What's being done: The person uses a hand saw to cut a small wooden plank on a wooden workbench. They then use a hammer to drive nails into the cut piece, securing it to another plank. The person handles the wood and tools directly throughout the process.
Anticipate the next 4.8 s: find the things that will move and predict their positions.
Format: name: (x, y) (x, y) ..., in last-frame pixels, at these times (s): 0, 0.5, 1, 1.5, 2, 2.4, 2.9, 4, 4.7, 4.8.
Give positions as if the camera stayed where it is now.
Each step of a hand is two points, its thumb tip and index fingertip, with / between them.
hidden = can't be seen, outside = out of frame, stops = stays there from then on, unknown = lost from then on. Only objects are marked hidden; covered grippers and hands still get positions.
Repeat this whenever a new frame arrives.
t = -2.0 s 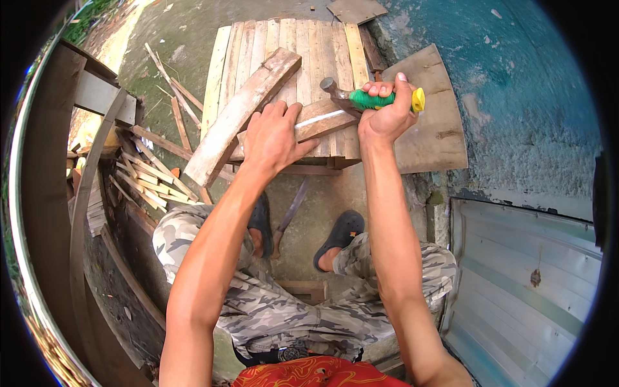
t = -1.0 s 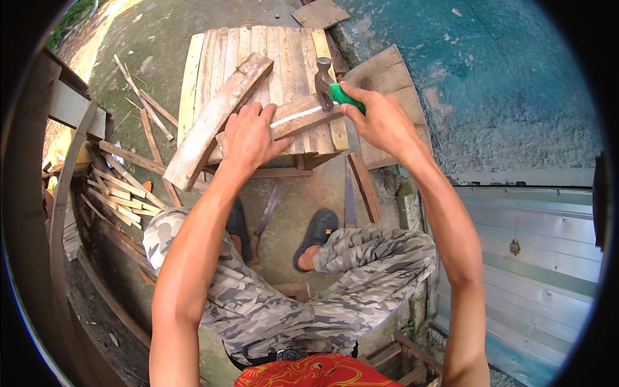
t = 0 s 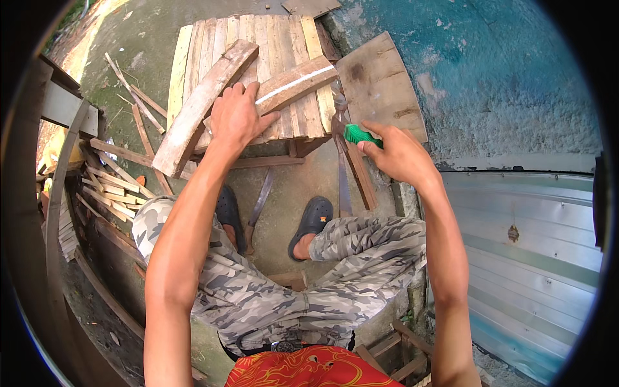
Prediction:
claw hammer with green and yellow handle: (355, 134) (393, 133) (361, 123) (375, 116) (373, 119) (373, 119) (367, 88) (325, 85) (329, 83) (327, 78)
wooden plank with white stripe: (273, 94) (281, 112) (287, 114) (288, 112) (284, 110) (281, 107) (282, 107) (276, 109) (282, 109) (281, 107)
left hand: (274, 116)/(254, 86) (277, 135)/(265, 94) (276, 136)/(286, 88) (277, 133)/(288, 86) (277, 131)/(287, 83) (279, 131)/(274, 80) (284, 125)/(273, 89) (281, 127)/(269, 92) (313, 106)/(306, 92) (312, 105)/(305, 89)
right hand: (364, 143)/(367, 129) (380, 141)/(388, 128) (355, 129)/(368, 112) (362, 124)/(378, 108) (353, 121)/(370, 108) (364, 126)/(371, 116) (364, 99)/(372, 74) (330, 87)/(319, 86) (350, 19)/(350, 27) (349, 17)/(338, 32)

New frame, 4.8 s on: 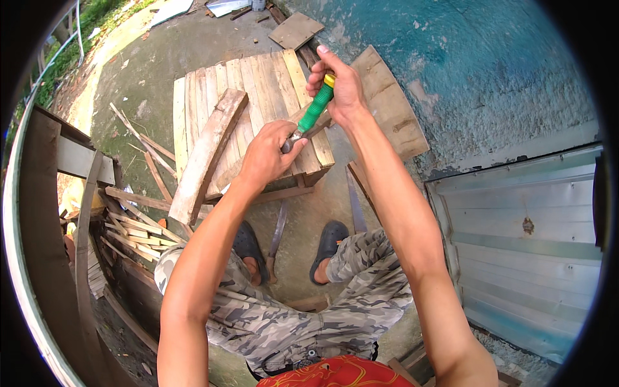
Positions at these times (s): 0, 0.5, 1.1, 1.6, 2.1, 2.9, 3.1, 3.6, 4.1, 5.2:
claw hammer with green and yellow handle: (311, 114) (308, 112) (299, 112) (268, 120) (241, 154) (289, 230) (306, 242) (332, 221) (365, 196) (317, 172)
wooden plank with white stripe: (277, 147) (261, 153) (307, 127) (284, 139) (278, 143) (278, 143) (278, 143) (276, 146) (283, 150) (292, 149)
left hand: (303, 142)/(295, 128) (316, 122)/(299, 120) (307, 119)/(294, 117) (285, 115)/(279, 121) (258, 143)/(258, 146) (294, 241)/(283, 233) (305, 250)/(298, 239) (273, 213)/(253, 181) (254, 194)/(248, 162) (272, 188)/(246, 163)
right hand: (318, 51)/(313, 67) (311, 61)/(310, 82) (327, 33)/(294, 25) (312, 66)/(298, 55) (312, 147)/(308, 134) (309, 180)/(304, 185) (314, 253)/(315, 240) (341, 229)/(337, 225) (353, 210)/(353, 201) (313, 168)/(315, 170)

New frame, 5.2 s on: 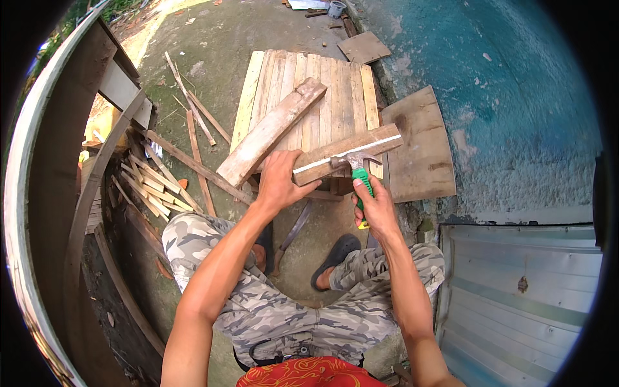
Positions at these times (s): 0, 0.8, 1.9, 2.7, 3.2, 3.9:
claw hammer with green and yellow handle: (362, 181) (347, 185) (353, 184) (328, 178) (370, 162) (367, 168)
wooden plank with white stripe: (340, 155) (341, 154) (343, 147) (339, 136) stops
right hand: (361, 177)/(359, 179) (349, 178)/(348, 182) (345, 176)/(344, 178) (328, 175)/(328, 178) (358, 155)/(357, 161) (356, 164)/(367, 162)

